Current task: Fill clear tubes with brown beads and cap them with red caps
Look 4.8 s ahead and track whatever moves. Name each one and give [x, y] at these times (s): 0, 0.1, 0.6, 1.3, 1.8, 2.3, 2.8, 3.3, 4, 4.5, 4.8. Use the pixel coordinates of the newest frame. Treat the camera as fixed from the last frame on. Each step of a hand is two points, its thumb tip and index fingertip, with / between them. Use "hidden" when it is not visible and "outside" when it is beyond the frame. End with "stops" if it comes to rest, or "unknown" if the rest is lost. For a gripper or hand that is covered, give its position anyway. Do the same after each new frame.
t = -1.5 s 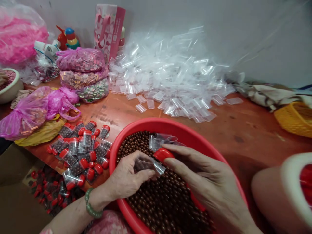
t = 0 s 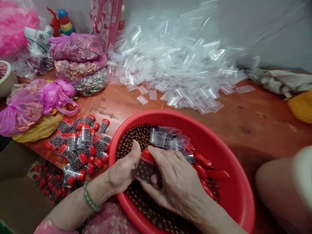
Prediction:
red cap: [148, 157] [146, 157] [141, 161] hidden hidden hidden hidden hidden hidden hidden hidden
clear plastic tube: hidden hidden hidden [155, 156] [152, 157] [149, 157] [145, 157] [153, 170] [141, 159] [150, 162] [152, 157]
left hand: [141, 141]/[157, 177] [142, 139]/[160, 173] [133, 156]/[144, 153] [115, 147]/[116, 135] [134, 155]/[137, 150] [140, 171]/[138, 171] [138, 172]/[140, 170] [151, 191]/[145, 164] [146, 164]/[156, 158] [145, 162]/[156, 155] [153, 162]/[161, 156]
right hand: [142, 172]/[145, 150] [143, 173]/[145, 150] [140, 175]/[138, 152] [158, 158]/[147, 149] [161, 157]/[146, 152] unknown

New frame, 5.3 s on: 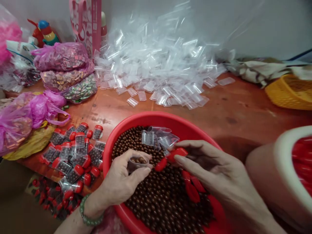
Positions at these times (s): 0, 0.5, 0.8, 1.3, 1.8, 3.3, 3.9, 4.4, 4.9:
clear plastic tube: [139, 163] [131, 159] [129, 159] [131, 157] [134, 160] [132, 160] [133, 167] [121, 166] [111, 148]
red cap: [177, 155] [160, 161] [156, 170] [152, 166] [141, 152] [136, 153] [134, 155] [119, 157] [112, 142]
left hand: [151, 168]/[151, 162] [148, 164]/[142, 158] [144, 164]/[139, 156] [143, 161]/[139, 154] [145, 164]/[145, 160] [143, 158]/[140, 168] [125, 142]/[131, 155] [118, 146]/[123, 151] unknown
right hand: [174, 156]/[173, 148] [166, 168]/[164, 159] [163, 176]/[151, 161] [154, 170]/[148, 164] [144, 156]/[133, 152] [130, 170]/[128, 150] [128, 167]/[121, 148] [123, 166]/[118, 149] [177, 158]/[167, 154]

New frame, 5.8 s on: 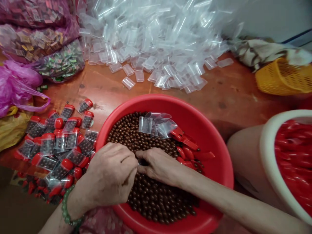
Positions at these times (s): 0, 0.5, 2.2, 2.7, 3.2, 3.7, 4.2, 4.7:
clear plastic tube: [141, 162] hidden [154, 170] [152, 175] [149, 175] [138, 169] [161, 186] [164, 187]
red cap: hidden hidden hidden [189, 145] [197, 156] [169, 175] [190, 177] [188, 190]
left hand: [135, 167]/[136, 169] [140, 180]/[143, 182] [158, 175]/[153, 165] [162, 183]/[161, 170] [168, 178]/[157, 164] [157, 161]/[144, 155] [176, 182]/[171, 168] [185, 193]/[178, 180]
right hand: [136, 166]/[140, 169] [137, 171]/[145, 177] [172, 173]/[165, 166] [189, 150]/[184, 153] [207, 163]/[192, 151] [171, 179]/[168, 180] [184, 180]/[193, 152] [183, 190]/[178, 186]

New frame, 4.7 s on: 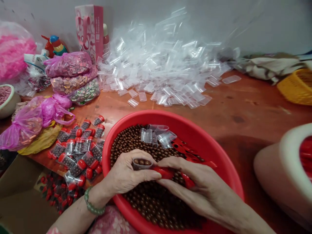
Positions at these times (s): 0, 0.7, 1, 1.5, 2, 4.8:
clear plastic tube: [141, 164] [136, 163] [137, 164] [131, 160] [131, 158] hidden
red cap: [163, 173] [144, 156] [140, 155] [134, 152] [132, 151] hidden
left hand: [163, 176]/[160, 169] [161, 174]/[153, 176] [161, 175]/[153, 179] [144, 164]/[143, 176] [148, 161]/[142, 171] unknown
right hand: [162, 176]/[154, 169] [142, 158]/[146, 157] [139, 156]/[141, 156] [127, 180]/[128, 148] [131, 170]/[127, 141] [146, 147]/[144, 141]

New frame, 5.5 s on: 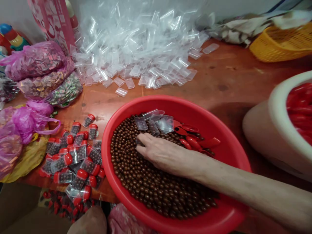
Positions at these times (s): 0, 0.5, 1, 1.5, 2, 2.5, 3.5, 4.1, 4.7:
clear plastic tube: [140, 142] [147, 175] [144, 170] [142, 161] [140, 150] [136, 160] [141, 165] [136, 163] [134, 155]
right hand: [147, 151]/[141, 156] [148, 180]/[142, 170] [153, 168]/[141, 163] [140, 156]/[133, 152] [144, 153]/[139, 149] [141, 165]/[132, 163] [148, 176]/[133, 162] [144, 170]/[138, 159] [155, 165]/[165, 161]

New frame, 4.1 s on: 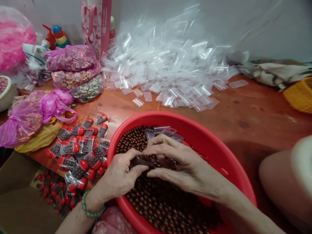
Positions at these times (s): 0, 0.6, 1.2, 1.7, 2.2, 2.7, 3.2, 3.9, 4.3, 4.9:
clear plastic tube: [142, 163] [141, 157] [154, 166] [148, 157] [146, 162] [140, 162] [139, 159] [138, 159] [140, 160] [133, 161]
red cap: hidden hidden [201, 162] [191, 150] [155, 155] [148, 155] [147, 155] [146, 154] [148, 157] [148, 163]
left hand: [146, 166]/[149, 163] [146, 162]/[147, 160] [156, 173]/[169, 169] [157, 162]/[160, 158] [158, 168]/[159, 165] [154, 160]/[151, 168] [150, 158]/[149, 165] [152, 156]/[160, 154] [154, 159]/[160, 162] [146, 153]/[154, 172]
right hand: [149, 169]/[146, 160] [160, 170]/[169, 170] [204, 159]/[202, 163] [191, 154]/[189, 150] [164, 163]/[154, 153] [158, 164]/[148, 158] [156, 165]/[146, 161] [161, 164]/[144, 158] [162, 167]/[145, 161] [160, 182]/[142, 165]

